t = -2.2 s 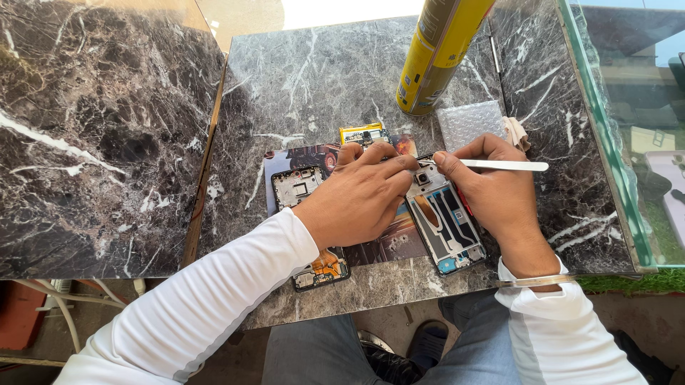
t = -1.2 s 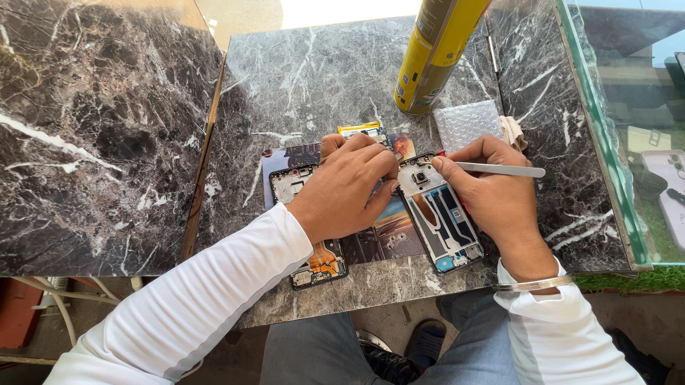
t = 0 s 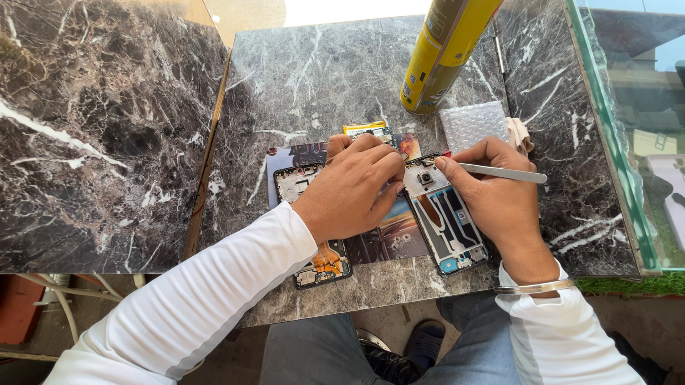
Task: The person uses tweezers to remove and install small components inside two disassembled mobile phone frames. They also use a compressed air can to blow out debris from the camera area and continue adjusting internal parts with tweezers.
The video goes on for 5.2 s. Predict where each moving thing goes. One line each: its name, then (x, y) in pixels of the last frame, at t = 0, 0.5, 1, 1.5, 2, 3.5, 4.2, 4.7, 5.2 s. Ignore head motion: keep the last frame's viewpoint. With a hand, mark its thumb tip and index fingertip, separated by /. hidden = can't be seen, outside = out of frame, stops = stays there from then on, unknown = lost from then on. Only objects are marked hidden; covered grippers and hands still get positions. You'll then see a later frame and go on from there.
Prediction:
metal tweezers: (487, 170) (485, 171) (486, 169) (495, 167) (481, 179) (461, 177) (477, 185) (479, 183) (465, 190)
tiny phone component: hidden hidden hidden hidden (414, 161) (416, 162) (417, 171) stops
left hand: (396, 188)/(392, 181) (397, 188)/(394, 181) (396, 188)/(393, 181) (397, 188)/(393, 180) (401, 170)/(396, 166) (398, 183)/(399, 165) (410, 179)/(403, 170) stops
right hand: (440, 162)/(453, 163) (440, 162)/(453, 164) (439, 162)/(452, 164) (444, 159)/(455, 162) (442, 164)/(437, 153) (431, 163)/(442, 158) (431, 172)/(451, 163) (432, 171)/(453, 161) (428, 181)/(445, 172)

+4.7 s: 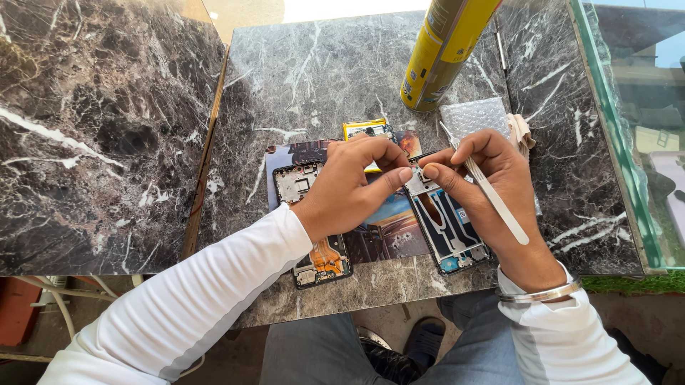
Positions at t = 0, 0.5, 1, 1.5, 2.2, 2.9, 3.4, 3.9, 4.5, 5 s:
metal tweezers: (482, 182) (467, 189) (479, 185) (477, 184) (475, 187) (468, 194) (471, 193) (468, 196) (473, 193) (413, 199)
tiny phone component: (416, 170) (415, 174) (416, 162) (420, 168) (414, 169) (414, 174) (417, 172) (416, 174) (397, 185) (382, 193)
left hand: (407, 174)/(401, 170) (408, 175)/(402, 170) (407, 165)/(407, 162) (414, 174)/(411, 168) (406, 173)/(403, 171) (411, 177)/(409, 171) (410, 173)/(410, 175) (411, 174)/(408, 176) (395, 150)/(391, 149) (373, 134)/(366, 122)
right hand: (434, 170)/(455, 160) (430, 180)/(447, 171) (432, 178)/(457, 161) (428, 180)/(458, 160) (431, 178)/(454, 165) (423, 182)/(447, 169) (427, 181)/(449, 169) (429, 181)/(449, 173) (431, 176)/(448, 171) (398, 199)/(404, 190)

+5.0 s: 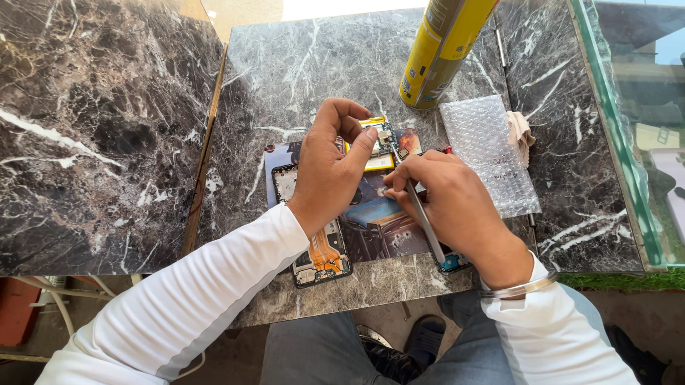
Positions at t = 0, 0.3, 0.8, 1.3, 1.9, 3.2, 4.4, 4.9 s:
metal tweezers: (413, 196) (412, 198) (472, 189) (472, 191) (466, 193) (465, 197) (458, 174) (527, 154)
tiny phone component: (382, 190) (380, 192) (419, 176) (418, 172) (413, 170) (411, 175) (418, 158) (427, 157)
left hand: (372, 132)/(365, 119) (375, 135)/(367, 122) (412, 174)/(397, 149) (410, 177)/(396, 150) (405, 171)/(385, 148) (404, 177)/(386, 156) (397, 185)/(391, 169) (398, 192)/(393, 175)
right hand: (398, 196)/(403, 187) (393, 201)/(400, 189) (427, 180)/(455, 168) (428, 181)/(455, 167) (425, 181)/(450, 167) (425, 184)/(444, 174) (428, 160)/(445, 155) (473, 136)/(467, 119)

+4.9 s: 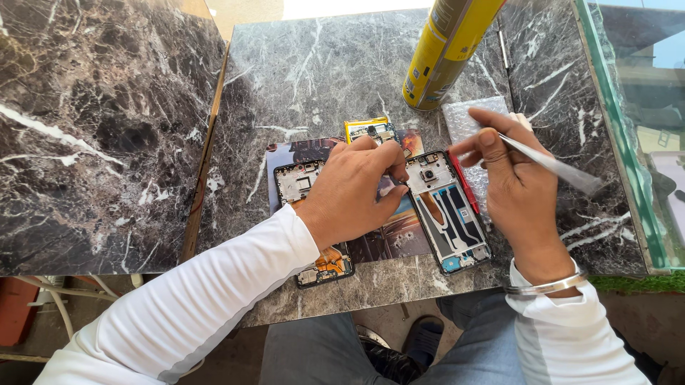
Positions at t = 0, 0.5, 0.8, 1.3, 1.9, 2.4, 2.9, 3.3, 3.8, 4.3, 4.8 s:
metal tweezers: (532, 155) (501, 172) (516, 152) (492, 129) (483, 138) (479, 140) (468, 150) (468, 149) (478, 140) stops
left hand: (401, 193)/(396, 175) (400, 194)/(394, 177) (401, 194)/(394, 177) (402, 194)/(396, 178) (403, 196)/(396, 178) (403, 196)/(396, 178) (408, 199)/(410, 162) (420, 211)/(416, 151) (416, 218)/(415, 157) stops
right hand: (478, 137)/(471, 119) (452, 164)/(451, 150) (466, 149)/(459, 135) (457, 155)/(462, 139) (447, 161)/(447, 150) (449, 159)/(446, 149) (452, 162)/(439, 152) (449, 163)/(436, 152) (450, 157)/(447, 145) stops

